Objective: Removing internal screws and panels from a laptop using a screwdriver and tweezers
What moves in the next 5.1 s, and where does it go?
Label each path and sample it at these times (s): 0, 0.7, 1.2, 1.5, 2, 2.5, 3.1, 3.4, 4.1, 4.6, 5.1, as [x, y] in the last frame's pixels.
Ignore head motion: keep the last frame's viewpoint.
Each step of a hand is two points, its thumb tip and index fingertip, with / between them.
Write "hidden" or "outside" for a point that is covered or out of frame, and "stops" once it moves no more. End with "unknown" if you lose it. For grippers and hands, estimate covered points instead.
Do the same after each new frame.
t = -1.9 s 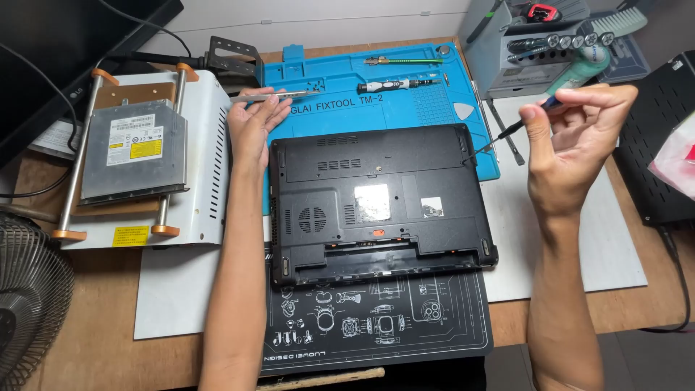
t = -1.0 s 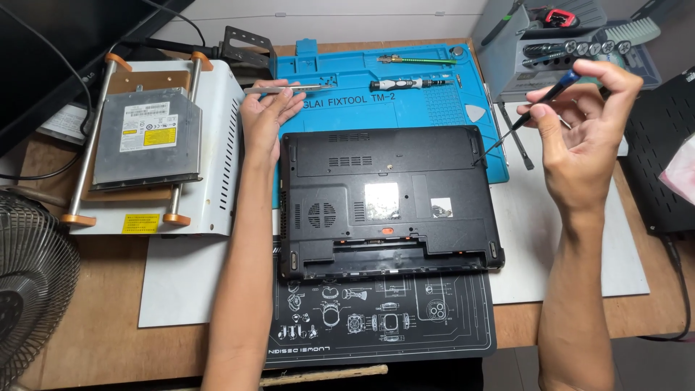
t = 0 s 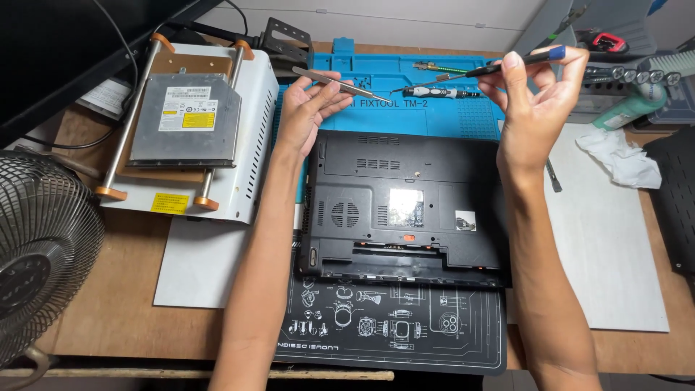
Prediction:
black screwdriver with blue cap: [481, 72] [468, 76] [511, 59] [542, 55] [575, 117] [577, 166] [572, 162] [572, 164] [572, 167] stops
metal tweezers: [341, 86] [337, 83] [314, 81] [320, 81] [325, 76] [324, 80] [326, 81] stops
silver metal pry tool: [543, 130] [543, 130] [543, 130] [543, 130] [543, 130] [543, 130] [543, 130] [549, 130] [543, 138] [538, 95] [526, 111]
left hand: [339, 85]/[339, 75] [335, 83]/[334, 75] [320, 78]/[315, 80] [325, 80]/[320, 79] [329, 76]/[326, 71] [331, 77]/[327, 72] [332, 77]/[328, 71] [334, 78]/[331, 72] stops
right hand: [511, 53]/[539, 64] [494, 59]/[525, 68] [542, 43]/[568, 54] [570, 36]/[608, 45] [561, 120]/[556, 114] [559, 145]/[573, 141] [559, 140]/[568, 138] [526, 144]/[530, 142] [518, 151]/[527, 150] [526, 109]/[507, 109] [499, 123]/[493, 121]

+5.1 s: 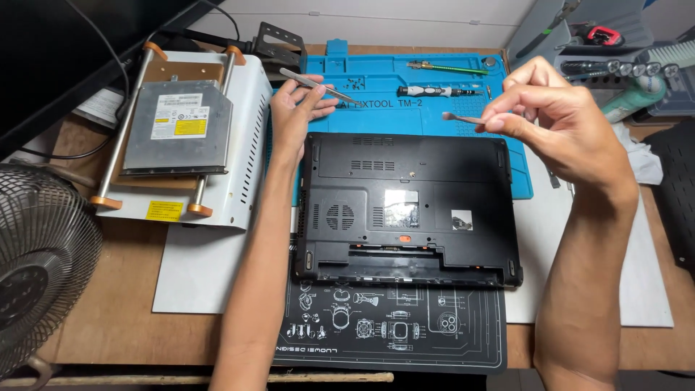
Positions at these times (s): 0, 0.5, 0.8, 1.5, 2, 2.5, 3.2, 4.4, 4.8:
metal tweezers: [318, 87] [320, 81] [325, 46] [406, 168] [410, 173] [413, 152] [417, 118] [527, 205] [525, 201]
silver metal pry tool: [478, 121] [408, 191] [407, 194] [412, 195] [417, 189] [449, 182] [531, 175] [519, 199] [519, 199]
black laptop access panel: [407, 159] [407, 159] [407, 159] [425, 159] [419, 157] [427, 141] [461, 133] [629, 186] [646, 202]
left hand: [324, 85]/[322, 79] [322, 79]/[324, 70] [325, 61]/[341, 54] [400, 190]/[407, 141] [398, 183]/[404, 146] [392, 158]/[393, 142] [401, 132]/[404, 124] [555, 238]/[564, 223] [554, 225]/[559, 226]
right hand: [488, 122]/[482, 120] [443, 203]/[433, 192] [450, 213]/[434, 199] [424, 206]/[420, 194] [425, 204]/[417, 189] [449, 187]/[446, 180] [532, 190]/[534, 182] [581, 213]/[621, 186] [596, 200]/[630, 182]

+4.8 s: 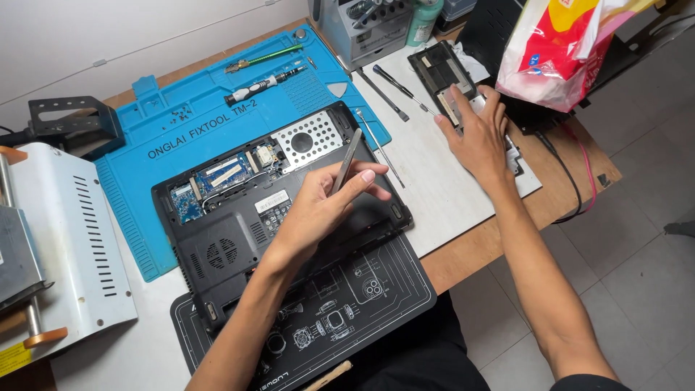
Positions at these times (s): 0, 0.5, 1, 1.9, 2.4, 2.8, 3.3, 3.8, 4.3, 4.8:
black screwdriver with blue cap: [404, 90] [404, 90] [392, 84] [374, 82] [369, 84] [355, 72] [283, 105] [253, 125] stops
metal tweezers: [346, 162] [214, 120] [89, 131] [157, 142] [166, 148] stops
black laptop access panel: [464, 103] [454, 115] [441, 117] stops
left hand: [375, 171]/[388, 167] [261, 128]/[284, 122] [80, 106]/[176, 113] [161, 160]/[156, 151] [168, 161]/[160, 151] stops
right hand: [437, 118]/[455, 88] [415, 107]/[415, 84] [400, 94]/[399, 79] [378, 85]/[374, 75] [377, 90]/[370, 78] [361, 78]/[360, 68] [288, 94]/[286, 87] [258, 117]/[257, 111] stops

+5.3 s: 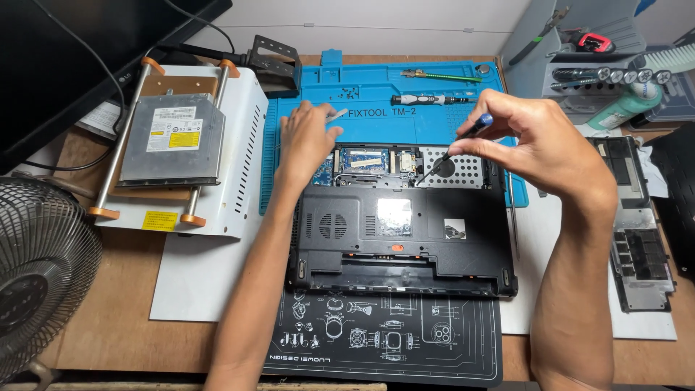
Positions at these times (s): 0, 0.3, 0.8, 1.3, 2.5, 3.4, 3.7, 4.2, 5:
black screwdriver with blue cap: [451, 152] [453, 147] [456, 139] [453, 144] [443, 152] [441, 148] [441, 150] [439, 145] [437, 145]
metal tweezers: [336, 115] [309, 130] [309, 130] [309, 130] [309, 130] [323, 112] [337, 86] [346, 110] [344, 106]
left hand: [339, 131]/[333, 113] [439, 173]/[449, 176] [449, 161]/[461, 169] [457, 170]/[457, 168] [448, 179]/[433, 147] [310, 132]/[312, 120] [342, 104]/[350, 93] [355, 107]/[352, 99] [357, 111]/[354, 96]
right hand: [453, 153]/[463, 141] [445, 156]/[451, 155] [459, 146]/[450, 128] [458, 147]/[449, 134] [443, 152]/[439, 143] [456, 136]/[449, 117] [446, 140]/[448, 126] [452, 130]/[446, 111] [454, 131]/[443, 112]

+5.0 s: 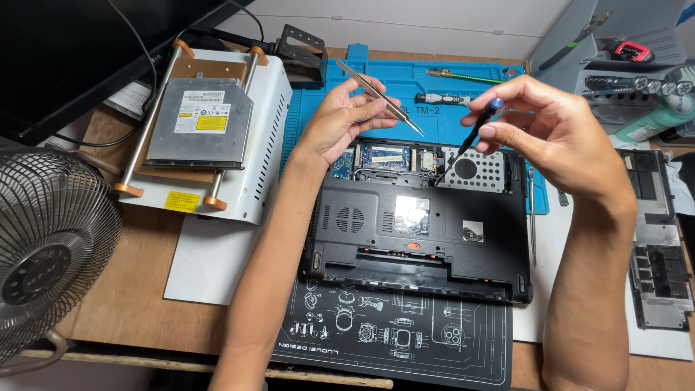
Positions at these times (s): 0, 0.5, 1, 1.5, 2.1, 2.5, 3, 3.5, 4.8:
black screwdriver with blue cap: [468, 142] [467, 143] [524, 98] [548, 74] [543, 76] [542, 77] [552, 70] [546, 72] [544, 74]
metal tweezers: [379, 97] [377, 94] [374, 88] [385, 92] [384, 91] [385, 91] [363, 84] [332, 82] [321, 88]
tiny black screw: hidden hidden [445, 153] [441, 118] [435, 118] [434, 118] [417, 104] hidden hidden
left hand: [385, 104]/[383, 89] [383, 100]/[382, 85] [379, 93]/[377, 80] [385, 95]/[385, 84] [385, 93]/[382, 84] [385, 94]/[383, 83] [373, 87]/[367, 81] [348, 82]/[341, 79] [333, 86]/[330, 84]
right hand: [487, 129]/[478, 109] [481, 134]/[478, 117] [557, 64]/[579, 42] [615, 41]/[641, 26] [602, 45]/[632, 32] [604, 46]/[634, 34] [619, 43]/[644, 26] [605, 48]/[631, 31] [598, 48]/[628, 35]

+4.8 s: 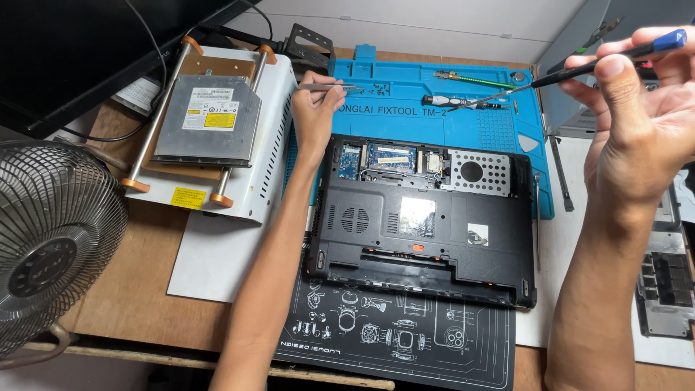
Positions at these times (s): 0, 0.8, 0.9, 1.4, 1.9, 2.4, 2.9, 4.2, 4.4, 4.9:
black screwdriver with blue cap: [554, 78] [550, 94] [549, 98] [549, 133] [476, 115] [471, 128] [451, 145] [456, 155] stops
metal tweezers: [329, 87] [330, 83] [328, 82] [330, 80] [366, 64] [383, 115] [380, 121] stops
left hand: [340, 86]/[337, 84] [339, 83]/[336, 79] [341, 82]/[337, 78] [340, 81]/[339, 77] [360, 82]/[370, 73] [387, 134]/[370, 133] [385, 139]/[372, 137] [395, 148]/[368, 143] stops
right hand: [609, 54]/[640, 41] [600, 58]/[634, 41] [594, 59]/[627, 43] [548, 71]/[550, 60] [481, 118]/[485, 126] [453, 148]/[480, 160] [432, 169]/[460, 174] [448, 167]/[452, 163] [447, 167]/[453, 167] [451, 164]/[457, 166]

